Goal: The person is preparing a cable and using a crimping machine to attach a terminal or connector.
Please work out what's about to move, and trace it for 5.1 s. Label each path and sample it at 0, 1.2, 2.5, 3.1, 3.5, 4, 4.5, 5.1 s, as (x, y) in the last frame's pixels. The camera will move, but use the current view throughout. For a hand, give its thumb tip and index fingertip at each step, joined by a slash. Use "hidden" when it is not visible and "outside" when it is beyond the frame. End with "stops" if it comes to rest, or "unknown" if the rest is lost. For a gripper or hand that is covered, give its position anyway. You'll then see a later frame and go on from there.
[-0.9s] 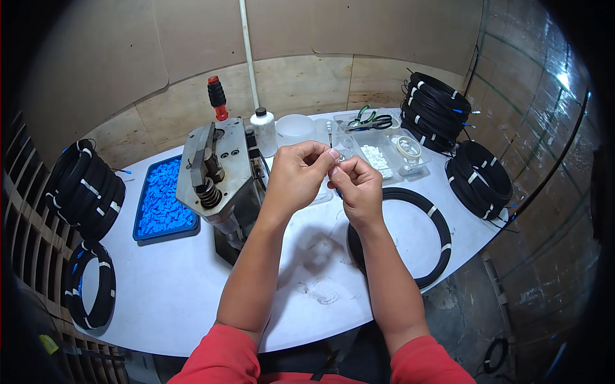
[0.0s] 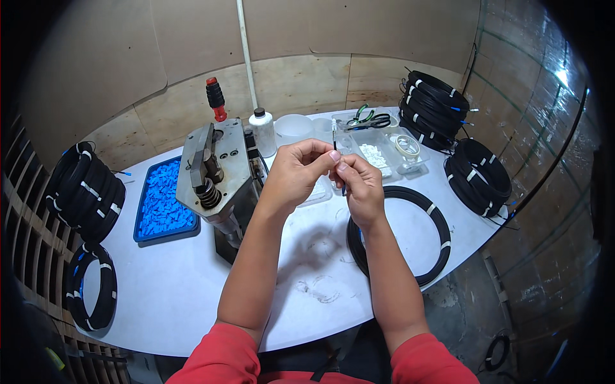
black cable end with white connector: (336, 156) (333, 154) (333, 154) (332, 153) (338, 153) (323, 158) stops
left hand: (339, 156)/(338, 156) (336, 148)/(334, 155) (338, 152)/(334, 157) (333, 150)/(334, 154) (334, 154)/(339, 154) (307, 137)/(319, 137) (305, 136)/(318, 135) (312, 136)/(324, 136)
right hand: (339, 164)/(332, 170) (331, 162)/(325, 165) (333, 163)/(326, 166) (334, 162)/(326, 170) (337, 161)/(325, 167) (331, 168)/(324, 182) (323, 170)/(316, 181) (318, 169)/(315, 174)

